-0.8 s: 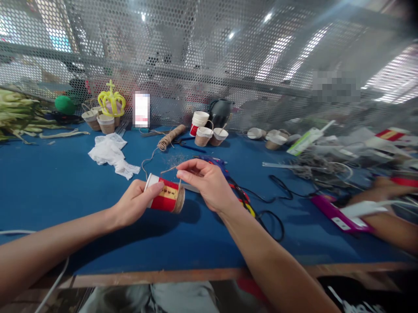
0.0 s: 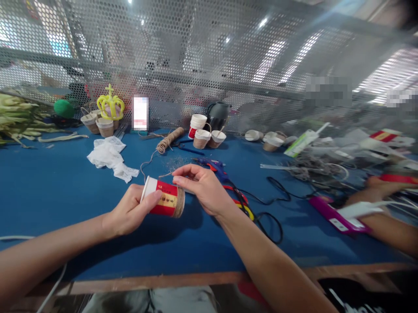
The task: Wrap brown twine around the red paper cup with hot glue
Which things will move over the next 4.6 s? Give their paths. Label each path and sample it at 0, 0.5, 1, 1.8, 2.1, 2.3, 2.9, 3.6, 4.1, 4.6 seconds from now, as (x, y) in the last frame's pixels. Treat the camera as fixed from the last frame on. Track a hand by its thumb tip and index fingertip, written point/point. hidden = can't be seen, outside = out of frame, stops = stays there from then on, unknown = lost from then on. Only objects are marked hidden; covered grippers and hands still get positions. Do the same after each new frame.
red paper cup: (163, 198) (163, 199) (164, 202) (163, 201) (160, 197) (153, 186) (147, 186) (150, 182) (149, 189) (157, 193)
brown twine strand: (166, 175) (165, 176) (167, 170) (166, 174) (162, 174) (141, 163) (136, 164) (135, 162) (136, 163) (136, 167)
left hand: (206, 193)/(199, 217) (206, 198)/(206, 218) (206, 209)/(201, 227) (205, 206)/(193, 227) (202, 197)/(199, 219) (198, 177)/(201, 197) (195, 172)/(205, 183) (197, 181)/(208, 190) (203, 171)/(209, 181) (213, 196)/(215, 201)
right hand: (218, 181)/(219, 178) (218, 182)/(219, 179) (220, 179)/(223, 175) (219, 183)/(220, 180) (219, 182)/(217, 179) (225, 170)/(223, 179) (210, 191)/(214, 187) (215, 179)/(218, 183) (218, 189)/(222, 193) (220, 180)/(205, 181)

